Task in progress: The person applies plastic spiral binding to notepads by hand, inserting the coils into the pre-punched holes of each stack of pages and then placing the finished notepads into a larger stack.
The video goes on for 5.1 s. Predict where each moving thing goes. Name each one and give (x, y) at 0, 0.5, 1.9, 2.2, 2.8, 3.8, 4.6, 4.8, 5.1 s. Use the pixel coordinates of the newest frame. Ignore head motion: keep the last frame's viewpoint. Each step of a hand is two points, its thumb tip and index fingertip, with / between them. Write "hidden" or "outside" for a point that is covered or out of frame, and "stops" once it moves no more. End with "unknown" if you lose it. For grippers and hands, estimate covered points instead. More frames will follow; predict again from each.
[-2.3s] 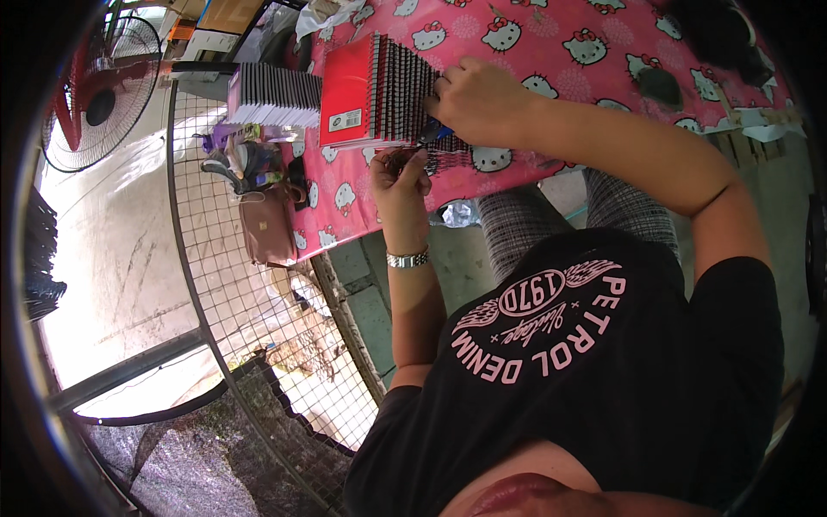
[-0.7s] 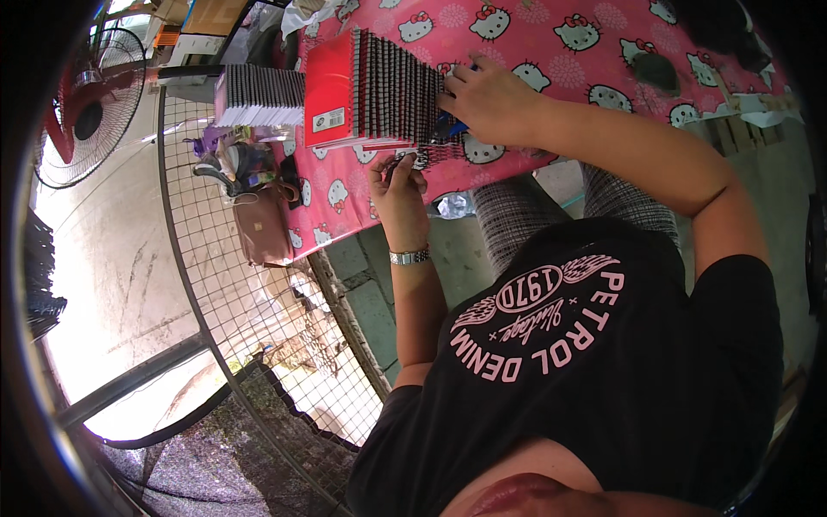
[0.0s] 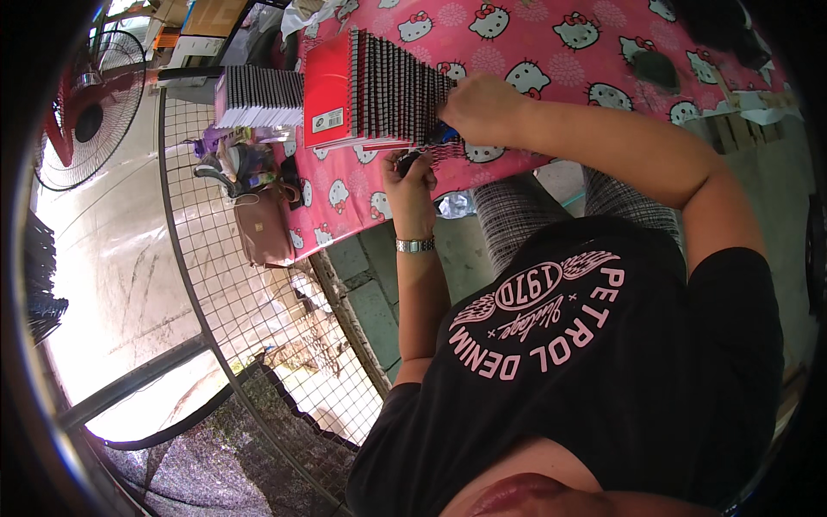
blue-handled cutting pliers: (446, 134) (451, 127) (465, 126) (464, 126) (467, 129) (470, 131) stops
bunch of black coil offcuts: (406, 163) (407, 162) (416, 160) (419, 161) (427, 159) (437, 156) stops
left hand: (424, 154)/(410, 149) (427, 153)/(412, 151) (432, 156)/(420, 152) (440, 158)/(424, 148) (455, 160)/(433, 148) (464, 161)/(449, 145) (459, 155)/(435, 147) stops
right hand: (464, 124)/(464, 120) (473, 119)/(467, 114) (472, 112)/(466, 105) (481, 120)/(477, 116) (471, 114)/(468, 108) (489, 121)/(475, 107) (491, 131)/(487, 122) (481, 116)/(480, 111) (489, 128)/(491, 126)

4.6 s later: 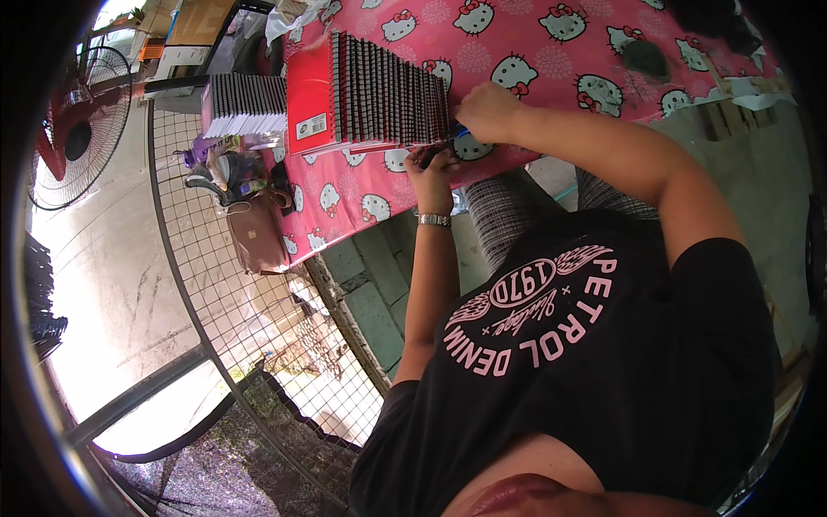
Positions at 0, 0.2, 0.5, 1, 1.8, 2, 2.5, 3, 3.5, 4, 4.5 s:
blue-handled cutting pliers: (460, 132) (464, 127) (462, 133) (460, 131) (467, 128) (462, 133) (463, 133) (502, 118) (499, 119) (471, 101) (393, 131)
bunch of black coil offcuts: (428, 156) (427, 156) (430, 157) (428, 161) (430, 158) (436, 151) (438, 150) (430, 215) hidden hidden hidden
left hand: (448, 153)/(424, 147) (450, 154)/(425, 148) (451, 151)/(426, 148) (446, 150)/(424, 149) (450, 149)/(428, 149) (452, 145)/(429, 145) (451, 145)/(429, 144) (445, 206)/(426, 205) (430, 208)/(423, 201) (297, 212)/(286, 213) (363, 92)/(343, 74)
right hand: (479, 128)/(475, 119) (469, 113)/(468, 108) (477, 125)/(479, 123) (469, 121)/(472, 118) (472, 117)/(472, 111) (474, 126)/(478, 124) (483, 132)/(479, 122) (508, 120)/(496, 101) (507, 124)/(492, 103) (467, 119)/(461, 87) (406, 147)/(382, 111)

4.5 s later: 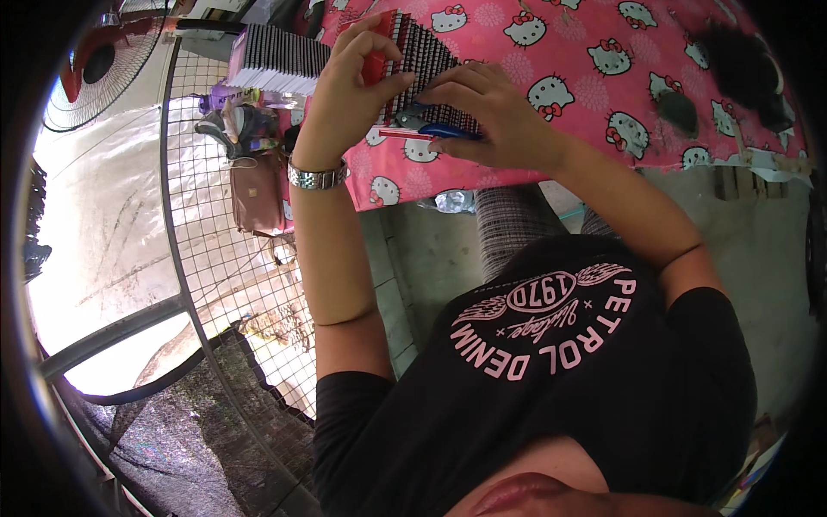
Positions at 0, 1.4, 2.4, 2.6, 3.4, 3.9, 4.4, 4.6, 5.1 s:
blue-handled cutting pliers: (433, 123) (440, 124) (449, 114) (442, 121) (450, 123) (461, 122) (462, 121) (461, 122) (461, 135)
left hand: (412, 77)/(397, 55) (393, 96)/(392, 64) stops
right hand: (441, 141)/(427, 100) (451, 152)/(445, 131) (450, 121)/(445, 101) (452, 141)/(444, 125) (460, 147)/(450, 131) (457, 124)/(458, 112) (463, 141)/(455, 115) (465, 141)/(456, 116) (471, 149)/(458, 122)

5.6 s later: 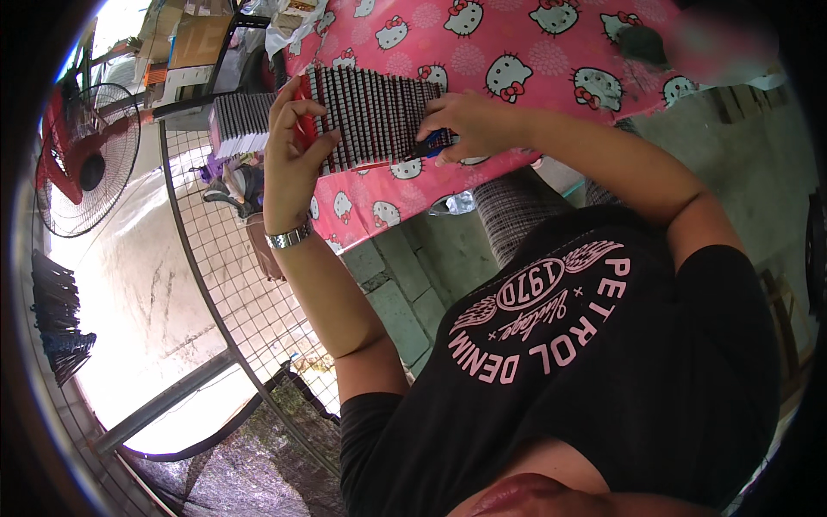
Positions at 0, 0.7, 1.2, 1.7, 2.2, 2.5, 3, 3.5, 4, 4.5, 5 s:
blue-handled cutting pliers: (434, 143) (446, 152) (444, 135) (447, 136) (452, 140) (456, 133) (457, 139) (464, 143) (463, 138) hidden hidden
right hand: (438, 153)/(430, 136) (445, 161)/(440, 151) (446, 152)/(439, 138) (444, 144)/(438, 130) (453, 152)/(449, 144) (448, 141)/(445, 129) (457, 152)/(452, 143) (460, 154)/(459, 149) (466, 151)/(459, 143) stops

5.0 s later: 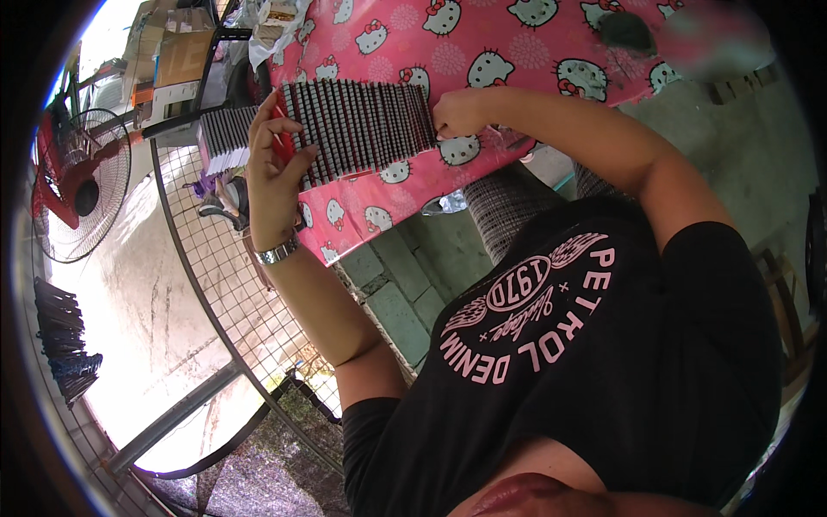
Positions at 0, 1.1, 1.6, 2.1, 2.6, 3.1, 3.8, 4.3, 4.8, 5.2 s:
stack of red spiral notebooks: hidden (347, 127) (344, 126) (343, 130) (333, 126) (337, 129) (323, 112) (333, 107) (336, 95) (315, 93)
blue-handled cutting pliers: hidden (454, 134) (463, 147) (450, 144) (446, 113) (427, 86) (427, 86) (443, 95) (351, 119) (450, 117)
right hand: (454, 146)/(450, 141) (446, 140)/(444, 133) (469, 165)/(458, 136) (467, 153)/(454, 136) (468, 119)/(456, 100) (401, 131)/(418, 95) (352, 73)/(360, 92) (484, 99)/(470, 70) (410, 76)/(404, 58) (486, 131)/(474, 87)

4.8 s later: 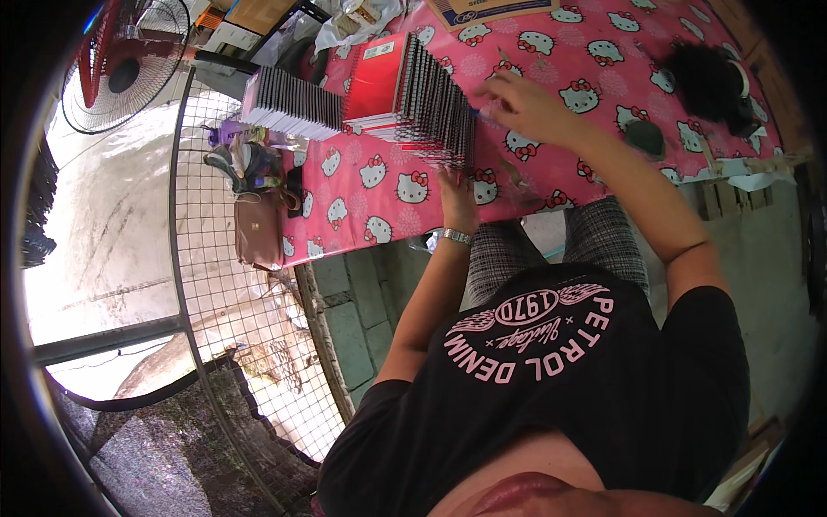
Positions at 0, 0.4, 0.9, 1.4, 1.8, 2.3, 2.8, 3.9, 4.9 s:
blue-handled cutting pliers: (482, 112) (507, 153) (463, 65) (452, 63) (453, 62) (462, 65) (471, 69) (478, 92) (486, 101)
left hand: (434, 168)/(438, 163) (391, 182)/(399, 172) (411, 122)/(404, 127) (410, 120)/(404, 129) (409, 120)/(404, 127) (406, 123)/(408, 126) (415, 124)/(413, 126) (421, 134)/(419, 134) (426, 144)/(419, 140)
right hand: (484, 111)/(482, 96) (509, 183)/(515, 143) (473, 96)/(452, 74) (454, 86)/(431, 61) (456, 89)/(437, 65) (464, 91)/(441, 65) (468, 96)/(447, 67) (465, 105)/(453, 89) (472, 110)/(469, 103)

